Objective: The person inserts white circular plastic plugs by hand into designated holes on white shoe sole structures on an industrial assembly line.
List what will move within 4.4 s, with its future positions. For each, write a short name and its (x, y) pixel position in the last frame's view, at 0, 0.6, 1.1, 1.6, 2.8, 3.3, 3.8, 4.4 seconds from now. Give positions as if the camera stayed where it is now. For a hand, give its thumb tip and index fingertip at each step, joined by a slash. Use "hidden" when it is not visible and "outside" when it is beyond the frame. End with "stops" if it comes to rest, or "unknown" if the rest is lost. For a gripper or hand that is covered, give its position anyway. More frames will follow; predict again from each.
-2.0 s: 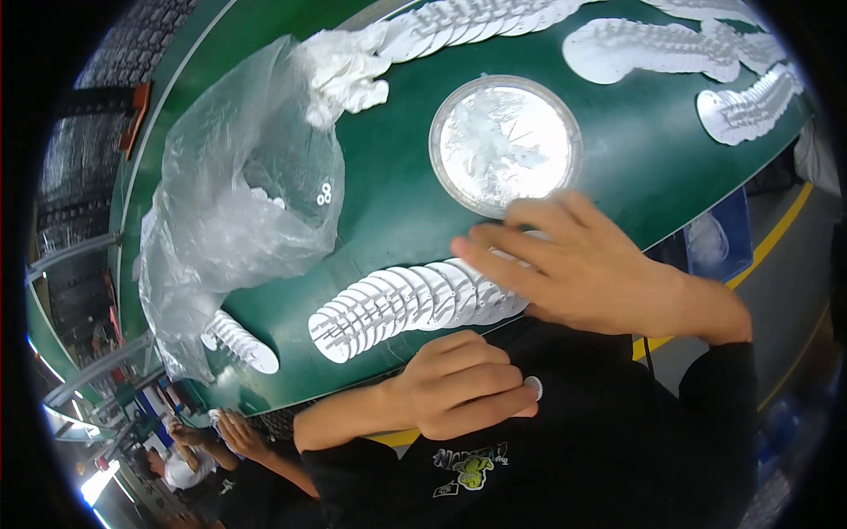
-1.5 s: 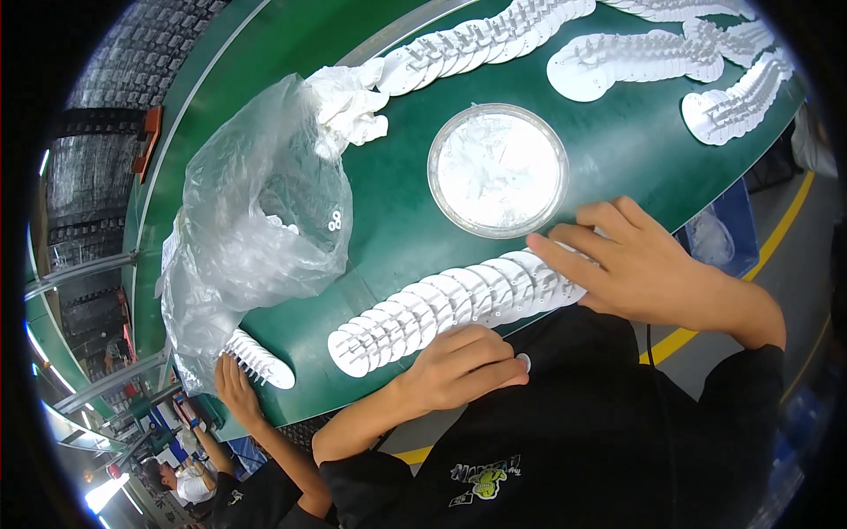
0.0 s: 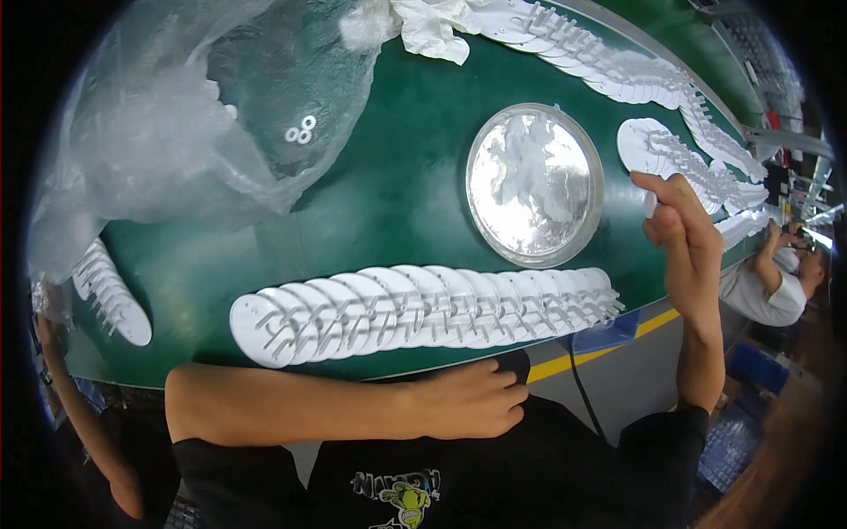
small white plastic gear with shaft: (650, 202) (605, 197) (601, 197) (602, 193) (559, 318) hidden hidden hidden
small white plastic gear with shaft: hidden hidden hidden hidden hidden (243, 53) (636, 203) (596, 204)
left hand: (485, 413)/(494, 408) (472, 405)/(469, 401) (465, 402)/(462, 398) (463, 401)/(460, 397) (188, 89)/(199, 57) (217, 85)/(218, 63) (556, 212)/(590, 197) (264, 97)/(256, 68)
right hand: (660, 206)/(634, 185) (626, 208)/(622, 191) (621, 211)/(617, 195) (619, 211)/(617, 200) (569, 336)/(587, 321) (589, 322)/(604, 289) (612, 230)/(613, 197) (613, 218)/(610, 200)

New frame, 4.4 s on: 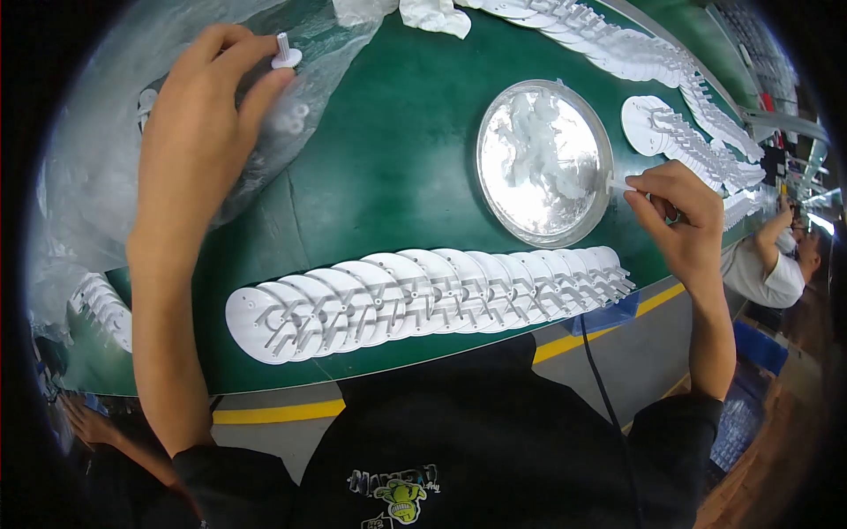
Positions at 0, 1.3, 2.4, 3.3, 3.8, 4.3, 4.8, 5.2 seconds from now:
small white plastic gear with shaft: (615, 184) (555, 313) hidden hidden hidden hidden hidden hidden
small white plastic gear with shaft: (286, 54) (312, 59) (668, 157) (617, 140) (620, 188) (592, 154) (606, 155) (615, 285)
small white plastic gear with shaft: hidden hidden hidden (207, 103) (219, 98) (205, 104) (209, 104) (265, 159)
left hand: (278, 74)/(267, 44) (302, 82)/(302, 56) (290, 67)/(289, 43) (190, 103)/(193, 74) (203, 110)/(195, 93) (191, 118)/(179, 102) (195, 119)/(181, 105) (290, 229)/(263, 120)
right hand: (631, 198)/(629, 181) (569, 336)/(578, 323) (679, 158)/(662, 133) (637, 152)/(636, 140) (636, 199)/(638, 186) (623, 179)/(613, 162) (620, 163)/(616, 149) (627, 288)/(637, 275)

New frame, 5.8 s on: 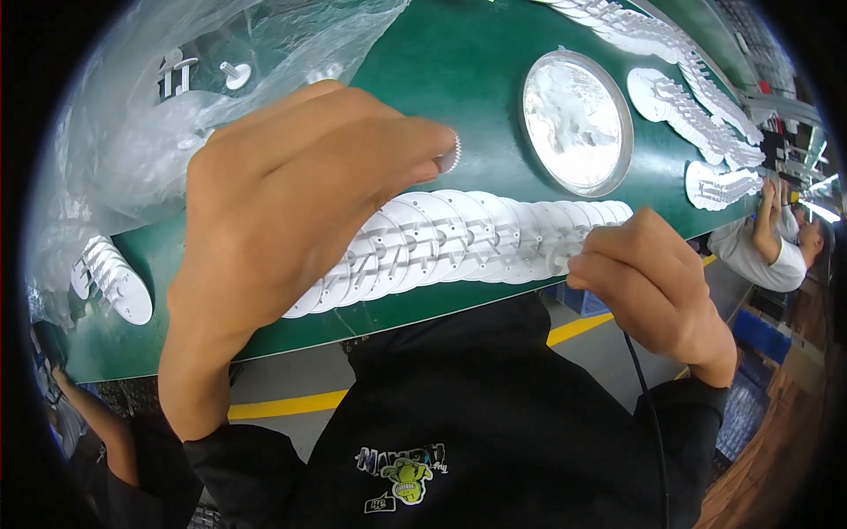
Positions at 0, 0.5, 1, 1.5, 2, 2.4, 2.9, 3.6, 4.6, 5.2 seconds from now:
small white plastic gear with shaft: (561, 258) (564, 259) (542, 262) hidden hidden hidden hidden hidden hidden hidden
small white plastic gear with shaft: (449, 149) (448, 137) (443, 139) (633, 282) (688, 87) (633, 129) (610, 138) (626, 166) (609, 123) (612, 115)
small white plastic gear with shaft: hidden hidden hidden hidden hidden hidden (236, 51) (325, 85) (413, 161) (404, 160)
left hand: (414, 173)/(449, 131) (417, 166)/(422, 117) (406, 166)/(419, 119) (559, 288)/(579, 253) (254, 38)/(241, 23) (236, 65)/(234, 57) (227, 60)/(227, 47) (295, 105)/(306, 69) (392, 180)/(401, 150) (380, 179)/(388, 149)
right hand: (587, 280)/(589, 257) (591, 276)/(594, 253) (575, 285)/(575, 261) (578, 344)/(595, 204) (699, 100)/(676, 57) (647, 139)/(644, 117) (630, 140)/(629, 128) (644, 162)/(643, 162) (624, 133)/(625, 123) (624, 118)/(628, 110)

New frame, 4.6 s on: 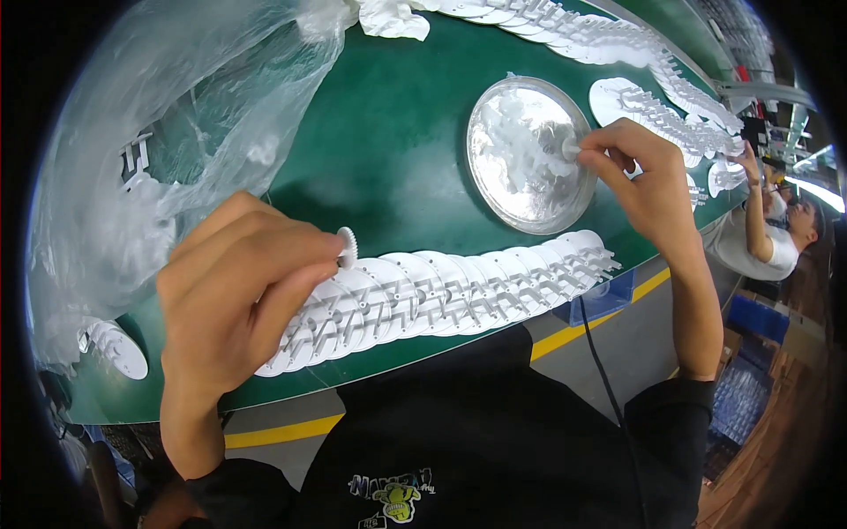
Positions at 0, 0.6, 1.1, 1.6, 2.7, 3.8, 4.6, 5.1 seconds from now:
small white plastic gear with shaft: (572, 149) (573, 142) (588, 193) (577, 192) (464, 325) hidden hidden hidden
small white plastic gear with shaft: (345, 247) (338, 246) (337, 253) (329, 249) (348, 250) (641, 61) (548, 84) (493, 104)
left hand: (330, 265)/(330, 242) (320, 264)/(317, 241) (323, 283)/(305, 253) (312, 272)/(300, 246) (318, 267)/(320, 254) (224, 163)/(222, 122) (181, 193)/(176, 156) (173, 213)/(166, 176)
right hand: (588, 159)/(589, 148) (587, 144)/(590, 135) (593, 199)/(600, 186) (605, 213)/(601, 199) (487, 336)/(481, 325) (633, 87)/(622, 49) (488, 154)/(462, 133) (520, 118)/(516, 104)

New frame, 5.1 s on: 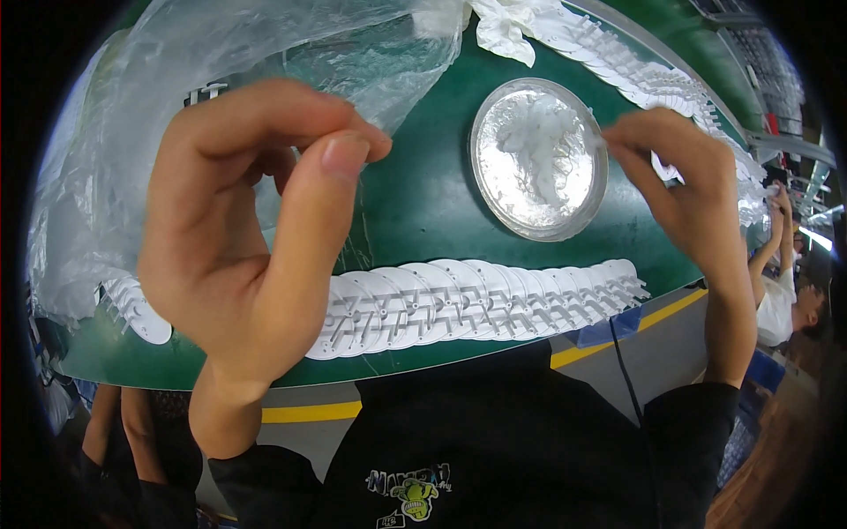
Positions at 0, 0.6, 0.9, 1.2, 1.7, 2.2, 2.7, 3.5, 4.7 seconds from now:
small white plastic gear with shaft: (596, 139) (594, 211) (580, 228) (589, 205) (588, 188) (594, 206) (593, 203) (626, 221) hidden
left hand: (325, 155)/(325, 110) (260, 69)/(267, 48) (244, 77)/(239, 48) (246, 85)/(236, 53) (243, 86)/(223, 60) (229, 97)/(227, 83) (269, 75)/(277, 55) (250, 92)/(248, 70) (298, 119)/(301, 79)
right hand: (615, 156)/(615, 144) (626, 248)/(615, 216) (614, 269)/(602, 236) (620, 238)/(607, 208) (598, 214)/(599, 185) (609, 215)/(616, 204) (608, 211)/(613, 201) (635, 236)/(645, 223) (539, 345)/(550, 308)

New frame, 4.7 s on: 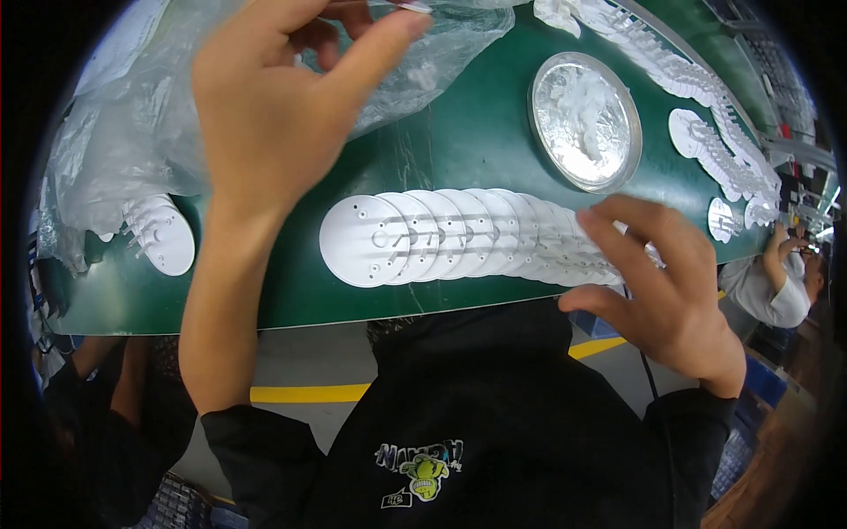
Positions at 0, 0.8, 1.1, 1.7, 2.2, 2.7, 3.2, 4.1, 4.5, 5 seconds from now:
small white plastic gear with shaft: (414, 7) (648, 137) (632, 157) (613, 179) (604, 148) (614, 148) (630, 220) (544, 247) hidden hidden
small white plastic gear with shaft: hidden hidden (269, 59) (295, 27) (300, 21) (282, 14) (297, 11) (380, 14) (580, 221) (619, 134)
left hand: (380, 44)/(391, 9) (276, 59)/(259, 46) (291, 56)/(288, 34) (313, 34)/(322, 9) (307, 34)/outside (295, 30)/outside (319, 25)/outside (374, 26)/(381, 1) (564, 289)/(569, 203) (271, 33)/(253, 14)
right hand: (583, 279)/(598, 231) (669, 152)/(668, 138) (660, 184)/(653, 164) (646, 209)/(635, 184) (627, 164)/(619, 143) (623, 154)/(624, 140) (647, 224)/(658, 203) (567, 278)/(566, 227) (605, 222)/(602, 195) (636, 147)/(637, 134)

